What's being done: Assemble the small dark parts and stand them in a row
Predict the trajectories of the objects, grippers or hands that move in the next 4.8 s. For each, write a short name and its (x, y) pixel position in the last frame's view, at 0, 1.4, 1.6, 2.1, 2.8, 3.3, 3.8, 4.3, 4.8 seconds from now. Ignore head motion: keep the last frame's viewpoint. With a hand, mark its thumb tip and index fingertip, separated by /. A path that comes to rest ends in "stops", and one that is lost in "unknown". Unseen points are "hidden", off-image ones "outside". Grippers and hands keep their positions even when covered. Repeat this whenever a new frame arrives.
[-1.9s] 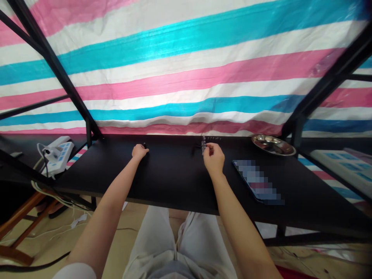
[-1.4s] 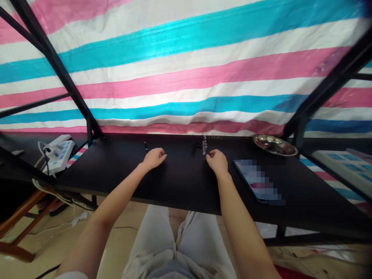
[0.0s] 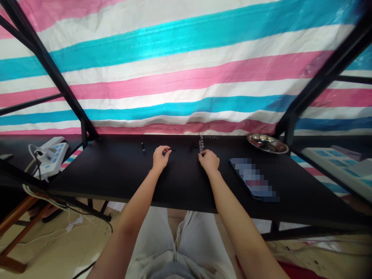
small black cap with stem: (167, 152) (168, 152) (169, 152) (170, 154) (169, 156) (153, 152) (147, 149) stops
small clear tube: (202, 153) (180, 151) (180, 151) (178, 152) (171, 151) (153, 148) (147, 145) stops
left hand: (170, 151)/(170, 149) (170, 150)/(171, 148) (172, 151)/(173, 146) (175, 153)/(176, 147) (176, 155)/(173, 157) (156, 151)/(155, 153) (149, 150)/(148, 151) stops
right hand: (200, 154)/(202, 154) (181, 155)/(182, 154) (182, 155)/(182, 155) (180, 156)/(181, 154) (177, 158)/(177, 156) stops

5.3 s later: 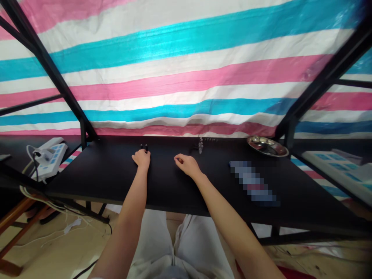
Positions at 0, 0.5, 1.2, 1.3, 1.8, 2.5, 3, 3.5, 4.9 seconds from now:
small clear tube: hidden hidden hidden hidden hidden (197, 150) (184, 154) (181, 155) (164, 149)
left hand: (148, 152)/(147, 152) (147, 152)/(146, 153) (189, 157)/(191, 147) (189, 154)/(192, 145) (187, 152)/(186, 151) (173, 153)/(172, 152) (174, 153)/(174, 152) (178, 156)/(180, 151) (171, 153)/(169, 155)
right hand: (176, 160)/(174, 160) (188, 151)/(187, 151) (201, 155)/(202, 154) (202, 155)/(202, 154) (201, 154)/(201, 153) (197, 154)/(197, 154) (185, 156)/(184, 157) (184, 158)/(184, 159) (177, 160)/(175, 156)

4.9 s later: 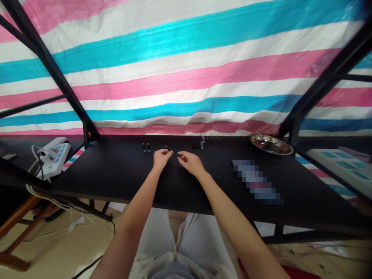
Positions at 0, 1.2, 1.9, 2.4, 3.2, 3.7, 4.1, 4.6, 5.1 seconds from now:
small black cap with stem: (166, 152) (153, 149) stops
small clear tube: (166, 148) (153, 145) stops
left hand: (173, 151)/(171, 153) (155, 150)/(153, 150) (189, 153)/(193, 141) (192, 147)/(192, 147) (174, 152)/(174, 149) (177, 154)/(178, 151) (172, 150)/(172, 149) stops
right hand: (180, 158)/(177, 155) (180, 158)/(178, 157) (200, 154)/(201, 150) (199, 155)/(200, 150) (197, 154)/(198, 149) (197, 155)/(197, 151) (190, 157)/(189, 155) stops

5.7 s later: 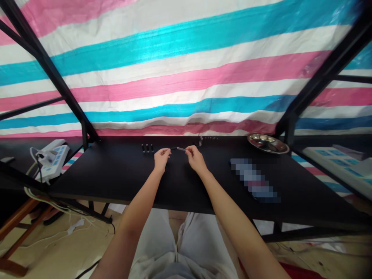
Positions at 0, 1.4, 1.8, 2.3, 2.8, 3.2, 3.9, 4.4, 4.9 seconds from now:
small black cap with stem: (168, 152) (172, 154) (173, 155) (163, 151) (156, 150) stops
small clear tube: (181, 149) (180, 151) (174, 149) (164, 146) (156, 146) stops
left hand: (170, 150)/(170, 149) (180, 154)/(178, 153) (182, 155)/(179, 156) (166, 151)/(165, 151) (158, 151)/(156, 150) (158, 151)/(156, 150) (160, 151)/(159, 153) (189, 154)/(191, 148) (192, 146)/(192, 146)
right hand: (187, 151)/(186, 150) (185, 150)/(183, 150) (182, 151)/(181, 150) (180, 153)/(181, 151) (179, 153)/(178, 155) (179, 153)/(178, 156) (192, 150)/(192, 152) (197, 153)/(197, 152) (201, 153)/(200, 151)

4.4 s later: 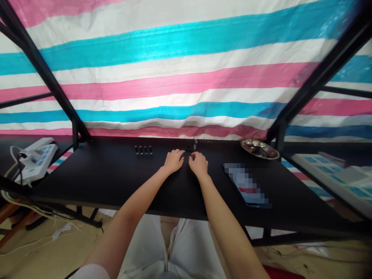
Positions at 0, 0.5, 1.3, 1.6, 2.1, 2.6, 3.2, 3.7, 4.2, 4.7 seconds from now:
small clear tube: hidden hidden hidden hidden (191, 147) (182, 148) (180, 151) (181, 152) (175, 152) (169, 151)
left hand: (183, 158)/(185, 152) (186, 150)/(186, 150) (172, 159)/(173, 159) (173, 160)/(173, 159) (170, 157)/(171, 157) (171, 156)/(171, 155) (172, 157)/(174, 150) (176, 159)/(177, 150) (176, 156)/(175, 151) (175, 156)/(174, 157)
right hand: (191, 157)/(190, 156) (195, 157)/(193, 155) (190, 153)/(192, 149) (190, 153)/(191, 149) (189, 153)/(187, 151) (189, 148)/(188, 148) (185, 148)/(185, 150) (185, 149)/(186, 147) (178, 152)/(177, 151) (174, 155)/(173, 152)

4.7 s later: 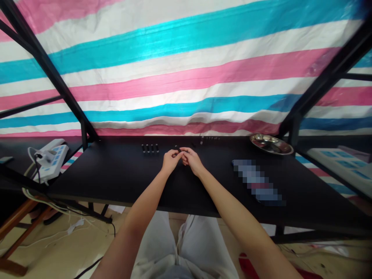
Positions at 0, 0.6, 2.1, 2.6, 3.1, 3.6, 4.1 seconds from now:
small black cap with stem: (175, 154) (163, 151) stops
small clear tube: (176, 148) (164, 147) stops
left hand: (183, 153)/(182, 155) (166, 151)/(165, 152) (168, 152)/(166, 155) (194, 152)/(195, 144) (196, 148)/(196, 145) (196, 146)/(196, 144) (190, 145)/(192, 144)
right hand: (182, 152)/(181, 150) (183, 152)/(184, 150) (201, 150)/(199, 149) (200, 151)/(202, 146) (200, 148)/(199, 143) stops

